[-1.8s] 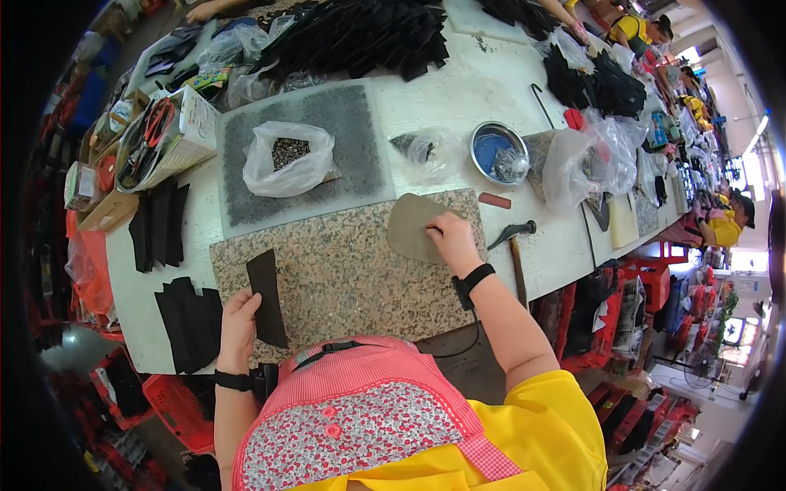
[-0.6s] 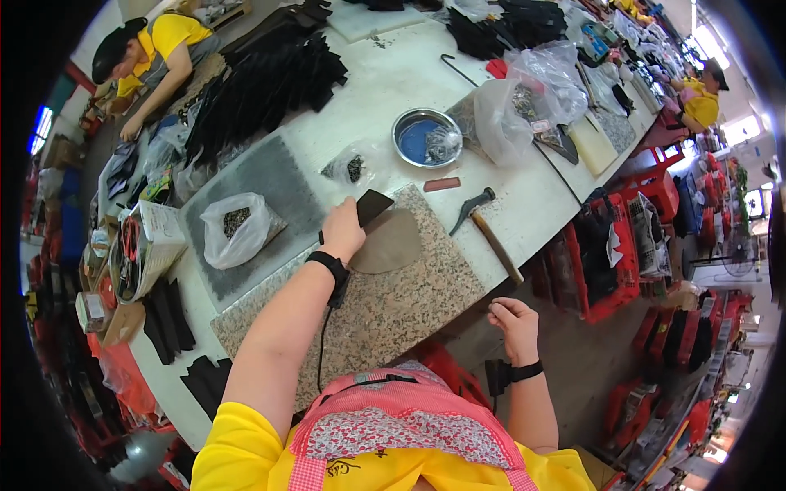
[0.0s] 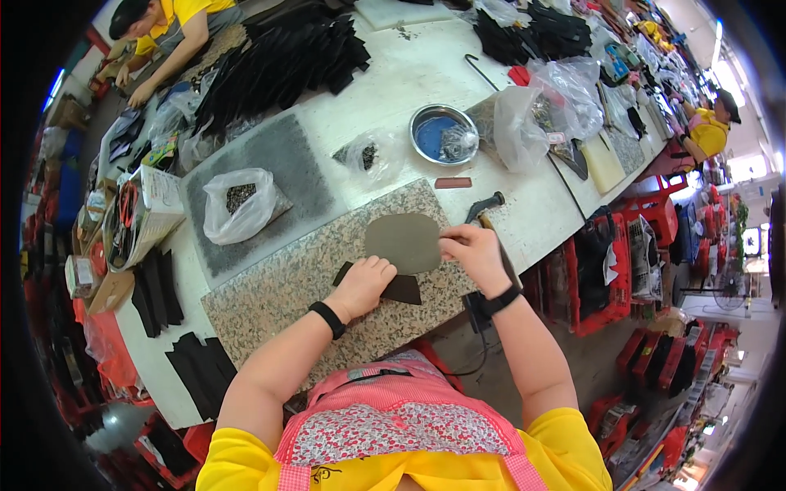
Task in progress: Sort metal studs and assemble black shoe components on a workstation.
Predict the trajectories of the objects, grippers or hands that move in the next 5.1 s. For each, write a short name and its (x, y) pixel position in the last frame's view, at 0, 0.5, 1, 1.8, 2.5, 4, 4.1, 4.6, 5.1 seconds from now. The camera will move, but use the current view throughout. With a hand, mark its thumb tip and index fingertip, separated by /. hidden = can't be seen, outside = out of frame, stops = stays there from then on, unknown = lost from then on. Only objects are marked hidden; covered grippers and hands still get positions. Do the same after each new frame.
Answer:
black shoe panel: (383, 284) (324, 390) (354, 448) (421, 399) hidden hidden hidden hidden (307, 416)
red plastic stool: (432, 360) (432, 360) (432, 360) (401, 469) (385, 446) hidden hidden hidden hidden
left hand: (380, 287)/(389, 279) (326, 402)/(312, 380) (365, 455)/(359, 454) (434, 406)/(425, 405) (416, 393)/(416, 393) (347, 416)/(349, 417) (341, 415)/(342, 417) (321, 396)/(318, 395) (309, 429)/(304, 422)
right hand: (443, 244)/(442, 238) (417, 246)/(412, 234) (404, 237)/(407, 233) (331, 317)/(334, 309) (398, 322)/(345, 311) (396, 351)/(362, 326) (395, 352)/(360, 327) (387, 351)/(353, 325) (384, 349)/(347, 322)

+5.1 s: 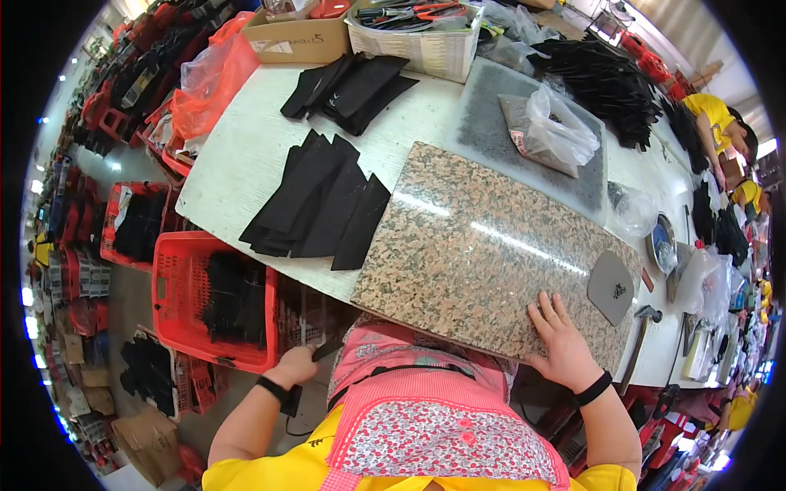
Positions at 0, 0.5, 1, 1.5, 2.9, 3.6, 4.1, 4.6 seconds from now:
black shoe panel: (327, 350) (326, 285) (351, 316) (234, 294) hidden (492, 283) (484, 284) (483, 285)
left hand: (317, 362)/(315, 350) (352, 295)/(355, 283) (349, 261)/(366, 278) (214, 257)/(245, 274) unknown
right hand: (533, 359)/(535, 308) (527, 350)/(530, 305) (612, 339)/(615, 335) (592, 343)/(591, 333) (562, 396)/(560, 390) (599, 329)/(605, 318) (594, 356)/(601, 341) (581, 338)/(587, 316)

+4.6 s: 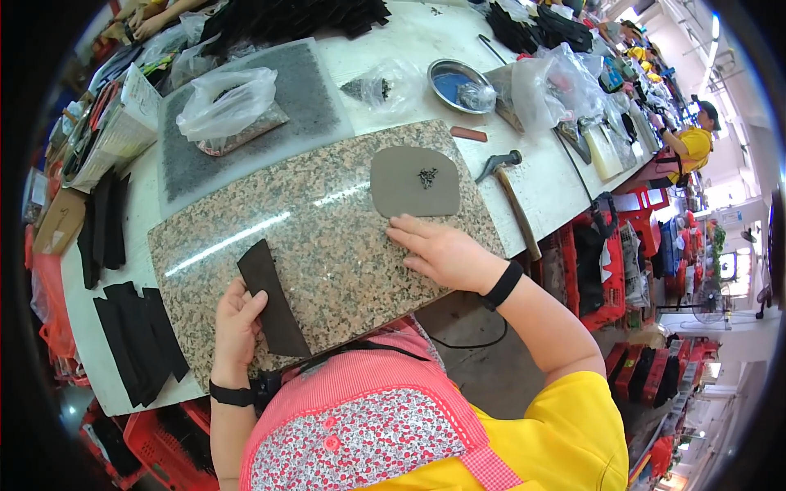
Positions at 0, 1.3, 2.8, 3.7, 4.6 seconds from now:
black shoe panel: (273, 300) (272, 304) (295, 315) (230, 295) (235, 297)
left hand: (263, 293)/(261, 273) (269, 311)/(263, 292) (291, 324)/(284, 301) (242, 304)/(240, 297) (269, 339)/(255, 304)
right hand: (409, 263)/(396, 238) (355, 269)/(358, 258) (295, 316)/(293, 270) (273, 143)/(279, 127) (230, 102)/(240, 103)

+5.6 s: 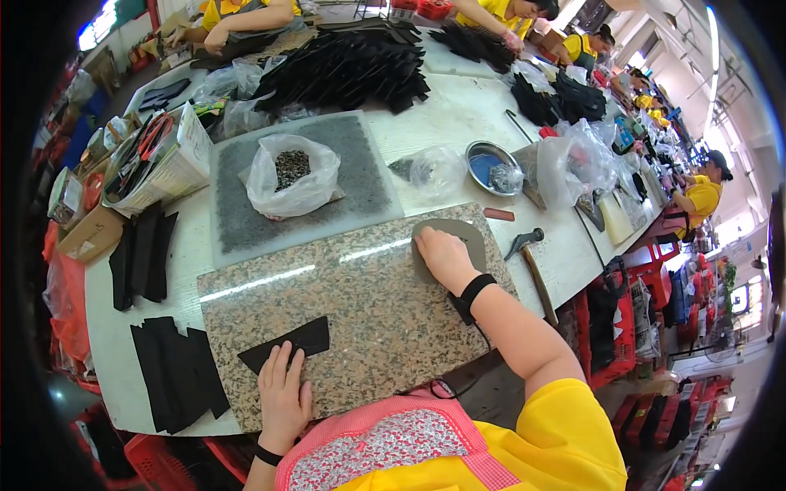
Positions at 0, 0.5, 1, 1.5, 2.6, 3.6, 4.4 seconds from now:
black shoe panel: (289, 344) (289, 344) (289, 344) (289, 344) (354, 367) (343, 371) (258, 322)
handful of metal studs: hidden (427, 244) (435, 294) stops
left hand: (306, 386)/(299, 354) (307, 385)/(301, 354) (305, 383)/(299, 352) (301, 382)/(297, 351) (364, 404)/(368, 374) (358, 396)/(365, 378) (246, 373)/(231, 350)
right hand: (419, 240)/(429, 244) (423, 243)/(429, 238) (455, 252)/(445, 242) (478, 295)/(470, 278) (458, 318)/(458, 314) (374, 366)/(371, 359) (434, 347)/(433, 342)

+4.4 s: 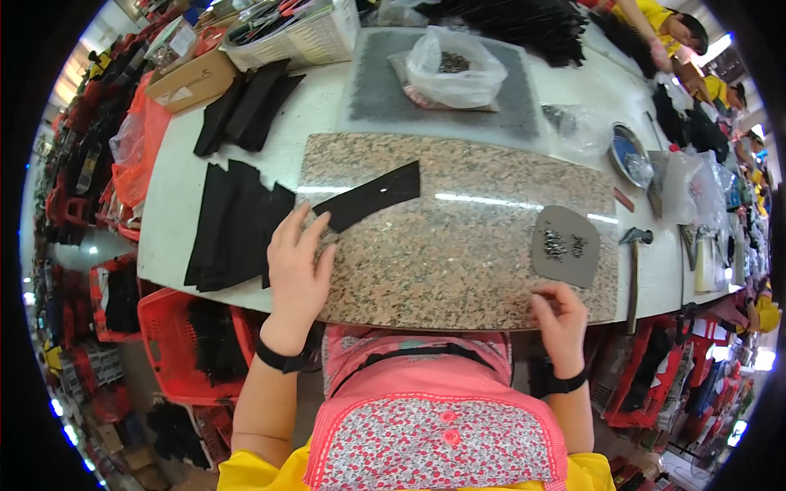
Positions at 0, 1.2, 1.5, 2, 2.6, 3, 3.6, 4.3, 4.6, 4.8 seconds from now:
black shoe panel: hidden (424, 284) (419, 286) (412, 293) (437, 308) (441, 307) (442, 311) (410, 288) stops
left hand: (328, 248)/(324, 216) (403, 309)/(413, 292) (403, 301)/(410, 276) (409, 290)/(410, 271) (429, 311)/(431, 289) (434, 315)/(436, 292) (431, 318)/(437, 297) (407, 324)/(425, 302) stops
right hand: (535, 299)/(537, 294) (578, 260)/(580, 254) (585, 263)/(585, 257) (563, 275)/(567, 271) (451, 314)/(456, 306) (454, 313)/(463, 301) (454, 315)/(469, 267) (565, 279)/(568, 267) (584, 278)/(586, 277) (581, 270)/(584, 266)

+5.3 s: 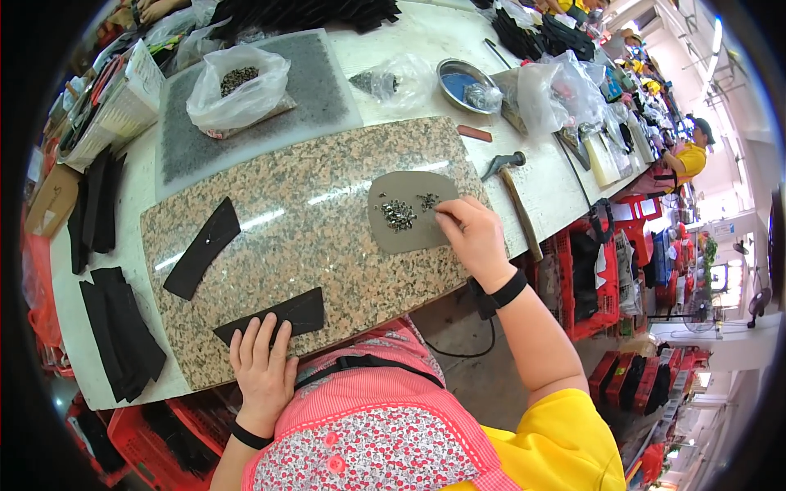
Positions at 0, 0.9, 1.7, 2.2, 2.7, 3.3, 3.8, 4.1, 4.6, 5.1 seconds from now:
black shoe panel: (271, 318) (277, 320) (269, 324) (246, 315) (202, 271) (194, 259) (184, 251) stops
black shoe panel: hidden hidden hidden hidden hidden hidden hidden hidden (105, 331) (259, 324)
right hand: (441, 216)/(442, 211) (345, 319)/(338, 314) (302, 315)/(297, 303) (342, 311)/(340, 301) (404, 287)/(405, 281) (261, 260)/(257, 209) (206, 252)/(213, 207) (246, 254)/(228, 202) (466, 236)/(466, 220) (403, 227)/(402, 224)

